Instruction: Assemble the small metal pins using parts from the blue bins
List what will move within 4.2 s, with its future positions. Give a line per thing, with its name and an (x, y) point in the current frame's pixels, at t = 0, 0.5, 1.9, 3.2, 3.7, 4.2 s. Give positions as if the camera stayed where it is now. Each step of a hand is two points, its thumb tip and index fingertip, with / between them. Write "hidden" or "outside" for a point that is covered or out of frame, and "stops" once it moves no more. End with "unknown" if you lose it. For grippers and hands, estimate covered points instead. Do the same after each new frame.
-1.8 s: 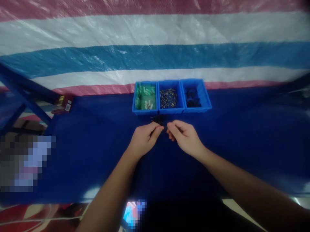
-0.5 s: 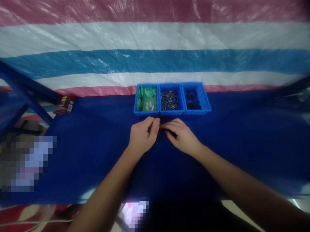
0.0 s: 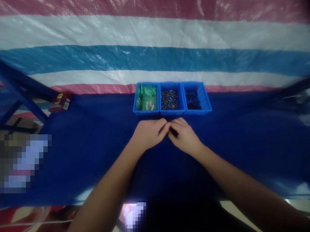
left hand: (168, 123)/(164, 128) (166, 125)/(170, 123) stops
right hand: (170, 130)/(167, 133) (173, 124)/(174, 121) (171, 124)/(172, 122) unknown

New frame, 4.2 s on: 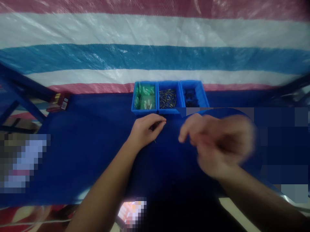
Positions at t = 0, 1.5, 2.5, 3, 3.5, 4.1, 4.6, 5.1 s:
left hand: (164, 124)/(166, 122) (163, 123)/(164, 120) (161, 121)/(164, 120) (162, 121)/(164, 118) (162, 121)/(165, 117) (162, 121)/(164, 116) stops
right hand: (195, 152)/(196, 155) (167, 121)/(166, 123) (165, 123)/(165, 120) (166, 122)/(165, 119) (166, 122)/(166, 120) stops

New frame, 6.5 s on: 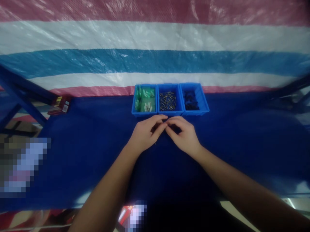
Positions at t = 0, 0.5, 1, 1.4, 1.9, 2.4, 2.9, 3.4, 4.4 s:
small metal pin: (166, 124) (167, 121) (166, 121) (167, 122) (167, 122) (167, 123) (165, 121) (165, 122) (187, 108)
right hand: (166, 126)/(164, 126) (168, 124)/(169, 121) (168, 122)/(167, 128) (168, 122)/(167, 128) (168, 122)/(168, 129) (167, 124)/(168, 125) (167, 124)/(166, 123) (165, 124)/(166, 123) (189, 109)/(190, 106)

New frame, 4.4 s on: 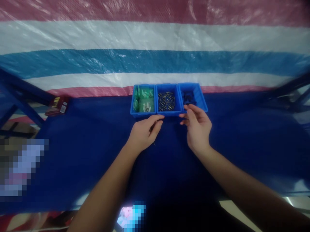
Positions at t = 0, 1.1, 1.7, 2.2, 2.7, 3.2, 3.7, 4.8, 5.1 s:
small metal pin: hidden hidden (161, 130) (164, 121) (167, 122) (165, 123) (163, 122) stops
left hand: (161, 123)/(163, 117) (156, 120)/(160, 116) (156, 120)/(159, 116) (158, 121)/(160, 118) (164, 129)/(168, 122) (161, 127)/(168, 121) (159, 122)/(164, 116) stops
right hand: (188, 109)/(189, 106) (163, 134)/(154, 131) (164, 132)/(159, 131) (169, 125)/(167, 122) (167, 125)/(171, 122) (165, 127)/(167, 119) (166, 124)/(166, 121) stops

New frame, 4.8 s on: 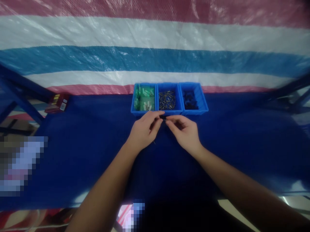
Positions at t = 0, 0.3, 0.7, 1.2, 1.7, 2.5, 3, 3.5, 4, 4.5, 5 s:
small metal pin: (164, 120) (164, 119) (163, 121) (163, 121) (164, 120) (164, 121) (161, 129) hidden hidden hidden hidden
right hand: (167, 123)/(167, 119) (167, 122)/(167, 119) (166, 123)/(166, 119) (166, 123)/(165, 120) (167, 122)/(166, 119) (166, 124)/(164, 121) (164, 131)/(160, 130) (162, 134)/(157, 132) (164, 130)/(156, 128) (167, 125)/(165, 123) (169, 119)/(170, 119)

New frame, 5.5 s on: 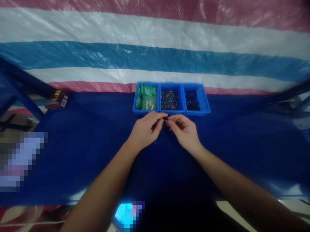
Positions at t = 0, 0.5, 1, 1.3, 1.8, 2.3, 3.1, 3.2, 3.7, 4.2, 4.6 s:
left hand: (162, 121)/(167, 116) (162, 122)/(167, 115) (162, 121)/(167, 117) (162, 120)/(166, 115) (163, 122)/(168, 116) (163, 123)/(168, 115) (164, 122)/(164, 122) (163, 121)/(163, 125) (164, 123)/(164, 121) stops

